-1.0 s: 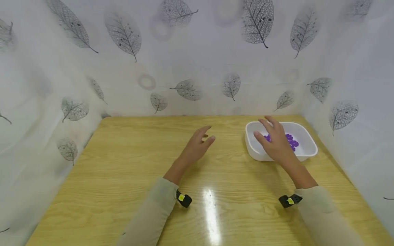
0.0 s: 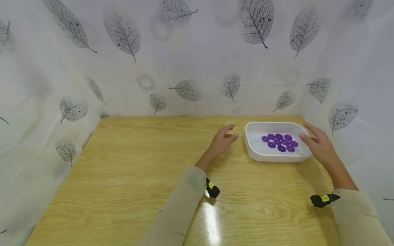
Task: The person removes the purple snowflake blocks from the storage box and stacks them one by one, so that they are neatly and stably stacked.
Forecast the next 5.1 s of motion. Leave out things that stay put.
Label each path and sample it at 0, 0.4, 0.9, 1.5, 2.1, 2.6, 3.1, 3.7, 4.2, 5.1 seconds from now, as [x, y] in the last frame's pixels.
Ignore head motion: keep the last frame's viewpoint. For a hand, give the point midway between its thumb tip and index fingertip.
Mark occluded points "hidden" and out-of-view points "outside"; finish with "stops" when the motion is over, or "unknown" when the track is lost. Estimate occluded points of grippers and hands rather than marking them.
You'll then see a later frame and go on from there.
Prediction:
white plastic storage box: [280, 141] [280, 141] [280, 141] [281, 142] [275, 143] [265, 145] [254, 146] [239, 147] [227, 149] [207, 150]
left hand: [237, 129] [243, 132] [250, 136] [250, 138] [244, 139] [233, 140] [222, 142] [206, 144] [195, 146] [175, 149]
right hand: [305, 129] [310, 132] [312, 138] [311, 140] [306, 143] [295, 144] [284, 145] [269, 146] [258, 146] [238, 147]

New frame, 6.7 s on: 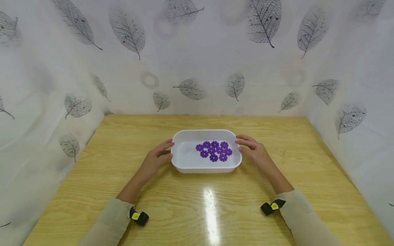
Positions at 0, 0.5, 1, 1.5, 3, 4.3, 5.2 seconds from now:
purple snowflake block: [199, 148] [199, 148] [199, 148] [199, 148] [200, 148] [200, 146] [205, 140]
left hand: [173, 149] [173, 145] [195, 142] [201, 145] [200, 149] [201, 149] [206, 143]

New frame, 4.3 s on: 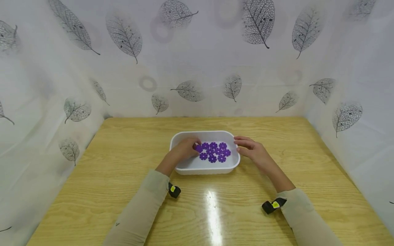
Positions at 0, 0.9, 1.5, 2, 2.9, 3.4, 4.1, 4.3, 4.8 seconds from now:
purple snowflake block: [198, 148] [202, 142] [190, 143] [167, 148] [150, 157] [149, 158] hidden hidden hidden
left hand: [200, 150] [203, 144] [191, 145] [168, 149] [150, 156] [149, 158] [155, 150] [162, 148] [179, 146]

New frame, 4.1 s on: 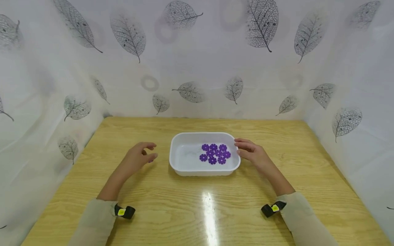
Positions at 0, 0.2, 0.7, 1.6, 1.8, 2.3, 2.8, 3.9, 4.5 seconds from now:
purple snowflake block: [203, 157] [203, 157] [203, 157] [203, 157] [203, 157] [203, 157] [204, 157] [205, 157] [206, 148]
left hand: [156, 150] [163, 148] [180, 147] [202, 150] [204, 151] [204, 157] [204, 159] [205, 160] [206, 150]

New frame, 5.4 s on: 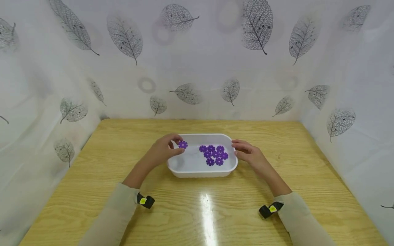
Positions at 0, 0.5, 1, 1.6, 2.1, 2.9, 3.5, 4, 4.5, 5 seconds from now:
purple snowflake block: [183, 145] [165, 147] [152, 153] [146, 159] stops
left hand: [183, 147] [165, 148] [153, 154] [146, 159] [147, 160] [147, 161] [147, 160] [154, 149] [178, 144] [199, 150]

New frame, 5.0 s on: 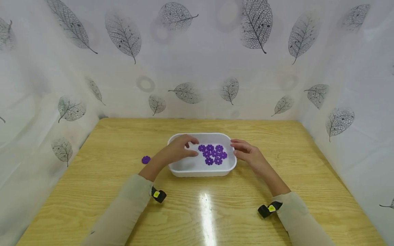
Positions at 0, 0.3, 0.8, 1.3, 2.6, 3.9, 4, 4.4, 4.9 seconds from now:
purple snowflake block: [209, 161] [209, 161] [209, 161] [209, 162] [209, 162] [198, 147] [195, 146] [178, 144] [157, 148]
left hand: [198, 149] [204, 154] [209, 160] [209, 163] [210, 165] [199, 149] [196, 148] [178, 146] [157, 150]

